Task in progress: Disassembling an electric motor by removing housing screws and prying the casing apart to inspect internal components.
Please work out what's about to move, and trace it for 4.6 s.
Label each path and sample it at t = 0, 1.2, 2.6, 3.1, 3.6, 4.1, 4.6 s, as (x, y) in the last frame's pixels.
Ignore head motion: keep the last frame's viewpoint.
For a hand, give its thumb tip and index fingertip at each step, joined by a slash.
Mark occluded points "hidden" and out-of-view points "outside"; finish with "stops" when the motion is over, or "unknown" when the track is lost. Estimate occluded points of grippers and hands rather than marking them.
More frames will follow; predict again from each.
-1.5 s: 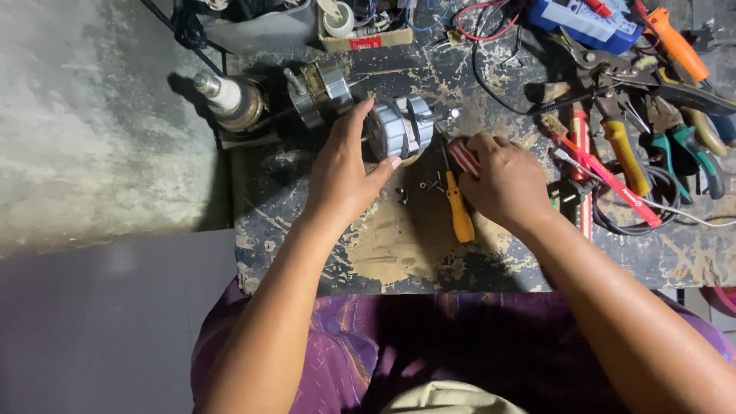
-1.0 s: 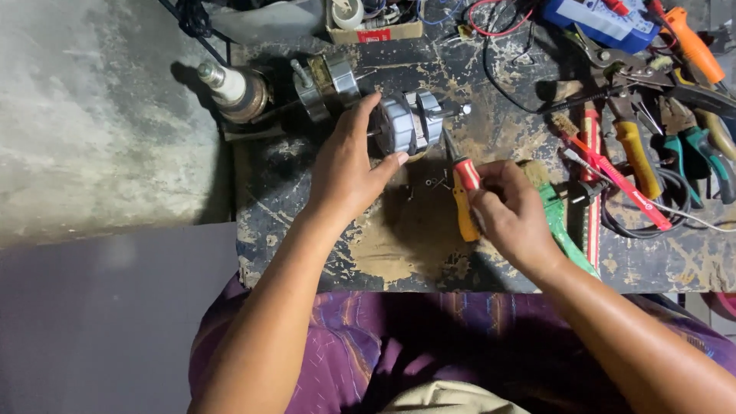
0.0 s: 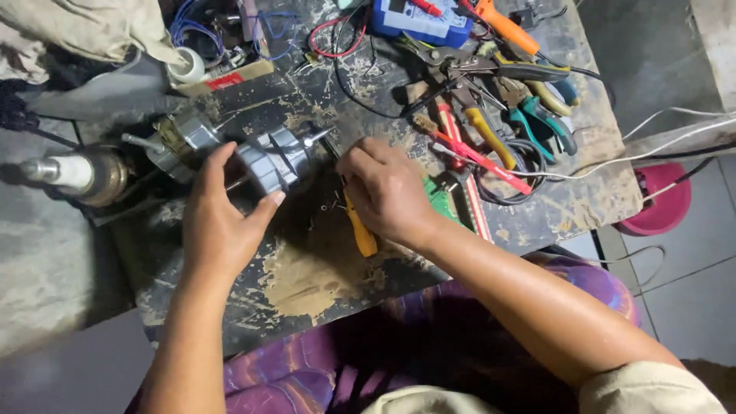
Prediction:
blue-grey electric motor: (274, 160) (262, 167) (264, 177) (264, 181) (266, 184) (270, 179) (271, 176)
screwdriver with stars-and-stripes handle: (346, 175) hidden (351, 225) stops
black multimeter probe with lead: (423, 101) (423, 101) (423, 101) (423, 101) (423, 101) (472, 72) (533, 35)
left hand: (278, 199)/(232, 144) (282, 199)/(228, 155) (279, 215)/(230, 166) (281, 213)/(230, 169) (281, 212)/(229, 170) (287, 215)/(233, 168) (287, 208)/(235, 170)
right hand: (350, 176)/(344, 174) (289, 172)/(298, 158) (294, 163)/(293, 153) (305, 190)/(301, 176) (389, 163)/(387, 137) (444, 76)/(450, 62) (512, 41)/(515, 47)

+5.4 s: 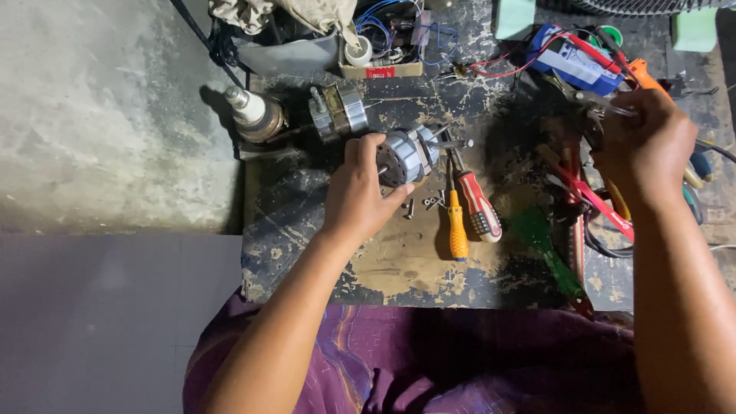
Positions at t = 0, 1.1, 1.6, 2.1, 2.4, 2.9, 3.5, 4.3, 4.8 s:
blue-grey electric motor: (407, 155) (406, 155) (404, 155) (404, 156) (404, 155) (404, 155) (409, 155) (423, 143) (495, 91)
left hand: (410, 189)/(384, 144) (413, 186)/(389, 131) (412, 184)/(384, 130) (411, 186)/(382, 132) (409, 187)/(382, 133) (411, 186)/(381, 132) (423, 186)/(389, 130) (437, 183)/(400, 112) (377, 137)/(344, 95)
right hand: (623, 116)/(614, 105) (436, 154)/(438, 149) (438, 157)/(439, 155) (428, 167)/(441, 156) (428, 168)/(440, 151) (454, 122)/(448, 138) (465, 124)/(456, 142) (489, 100)/(472, 129) (571, 51)/(547, 90)

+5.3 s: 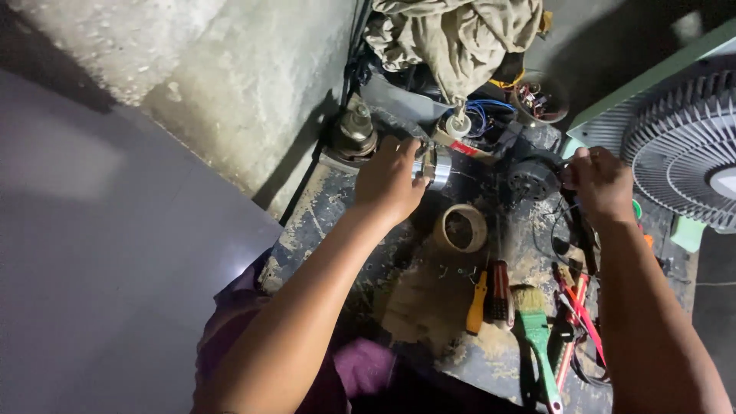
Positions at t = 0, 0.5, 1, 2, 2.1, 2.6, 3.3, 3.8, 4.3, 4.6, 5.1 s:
blue-grey electric motor: (537, 176) (523, 164) (519, 167) (526, 166) stops
shiny silver electric motor: (427, 166) (433, 163) (436, 166) (469, 215) (473, 215) (469, 226) (478, 209) (469, 225) (471, 225) (459, 217) (457, 218)
left hand: (425, 177)/(415, 145) (429, 160)/(429, 141) (426, 156)/(427, 148) (502, 195)/(485, 197) (505, 198)/(487, 201) (506, 209)/(488, 217) (493, 179)/(500, 186) (497, 184)/(500, 189) (500, 178)/(511, 179) (484, 175)/(497, 174) (483, 186)/(485, 169)
right hand: (578, 151)/(573, 175) (552, 136)/(572, 157) (542, 161)/(567, 137) (477, 274)/(480, 249) (478, 276)/(481, 257) (480, 282)/(484, 266) (490, 278)/(494, 266) (496, 267)/(511, 242) (488, 263)/(508, 244) (473, 256)/(494, 240) (487, 278)/(506, 257)

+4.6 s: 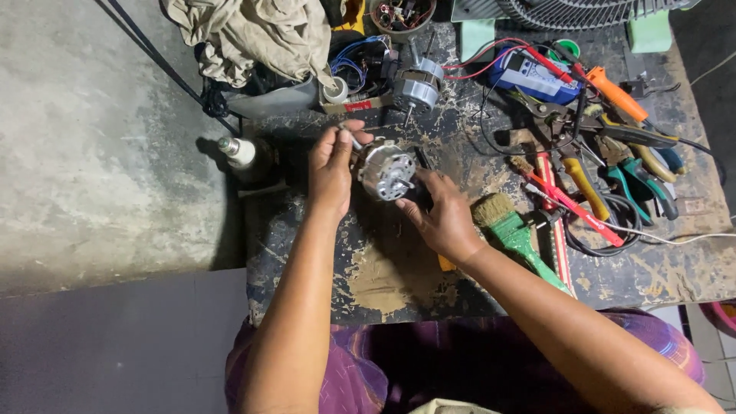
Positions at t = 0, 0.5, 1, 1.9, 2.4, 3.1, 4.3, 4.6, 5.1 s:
screwdriver with stars-and-stripes handle: (414, 201) (414, 201) (454, 202) (491, 192) (473, 187) (460, 199) (446, 202) (459, 185) (457, 185)
left hand: (346, 132)/(362, 122) (354, 141)/(353, 122) (362, 164)/(342, 137) (375, 167)/(377, 142) (378, 167)/(380, 144) (378, 166)/(382, 139) (379, 168)/(388, 140) (377, 168)/(388, 140) (378, 165)/(381, 137)
right hand: (399, 204)/(414, 177) (433, 214)/(438, 185) (457, 238)/(458, 212) (498, 213)/(526, 194) (482, 208)/(506, 189) (467, 221)/(490, 203) (461, 227)/(482, 213) (477, 207)/(502, 181) (474, 200)/(485, 177)

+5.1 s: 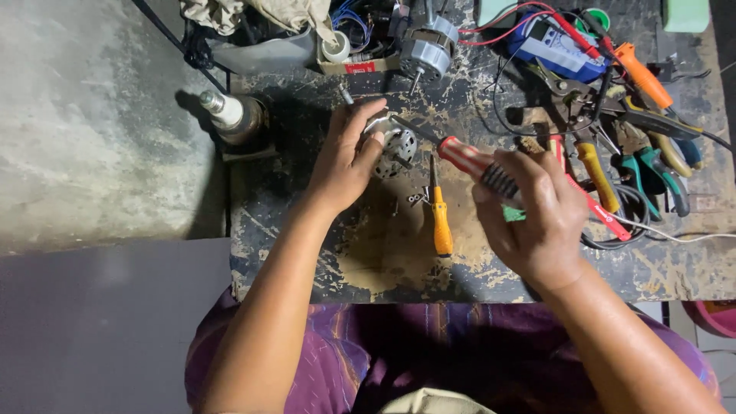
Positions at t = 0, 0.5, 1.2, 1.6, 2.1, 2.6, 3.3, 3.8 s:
left hand: (378, 135)/(384, 103) (373, 106)/(383, 109) (372, 104)/(385, 105) (371, 107)/(383, 105) stops
right hand: (484, 181)/(500, 157) (492, 178)/(512, 148) (479, 185)/(493, 146) (503, 164)/(505, 139) (493, 176)/(511, 147) (502, 175)/(507, 147) (499, 181)/(518, 142) (490, 183)/(502, 153)

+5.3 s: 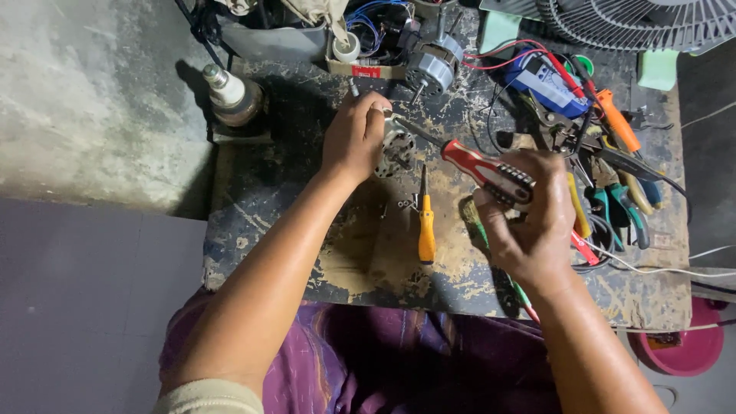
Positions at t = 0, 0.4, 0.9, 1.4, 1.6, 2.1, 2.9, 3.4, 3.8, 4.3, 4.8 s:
shiny silver electric motor: (394, 151) (395, 151) (394, 150) (395, 151) (395, 150) (393, 149) (390, 149) (385, 149) (389, 147) (377, 143) (373, 143)
screwdriver with stars-and-stripes handle: (483, 169) (484, 167) (484, 166) (485, 170) (492, 169) (497, 163) stops
left hand: (375, 109)/(389, 111) (375, 107)/(388, 110) (376, 109)/(387, 111) (375, 109)/(388, 112) (377, 109)/(386, 111) (379, 110)/(388, 108) (379, 110)/(384, 108) (370, 114)/(377, 111) (372, 108)/(372, 102) (341, 162)/(337, 152) (338, 182)/(336, 174)
right hand: (486, 190)/(506, 160) (491, 184)/(512, 161) (496, 187)/(505, 164) (494, 183)/(505, 160) (500, 186)/(512, 168) (495, 180)/(513, 159) (419, 134)/(415, 123) (400, 120)/(399, 120) (401, 116)/(400, 121) (396, 111)/(399, 120) (395, 117)/(397, 123)

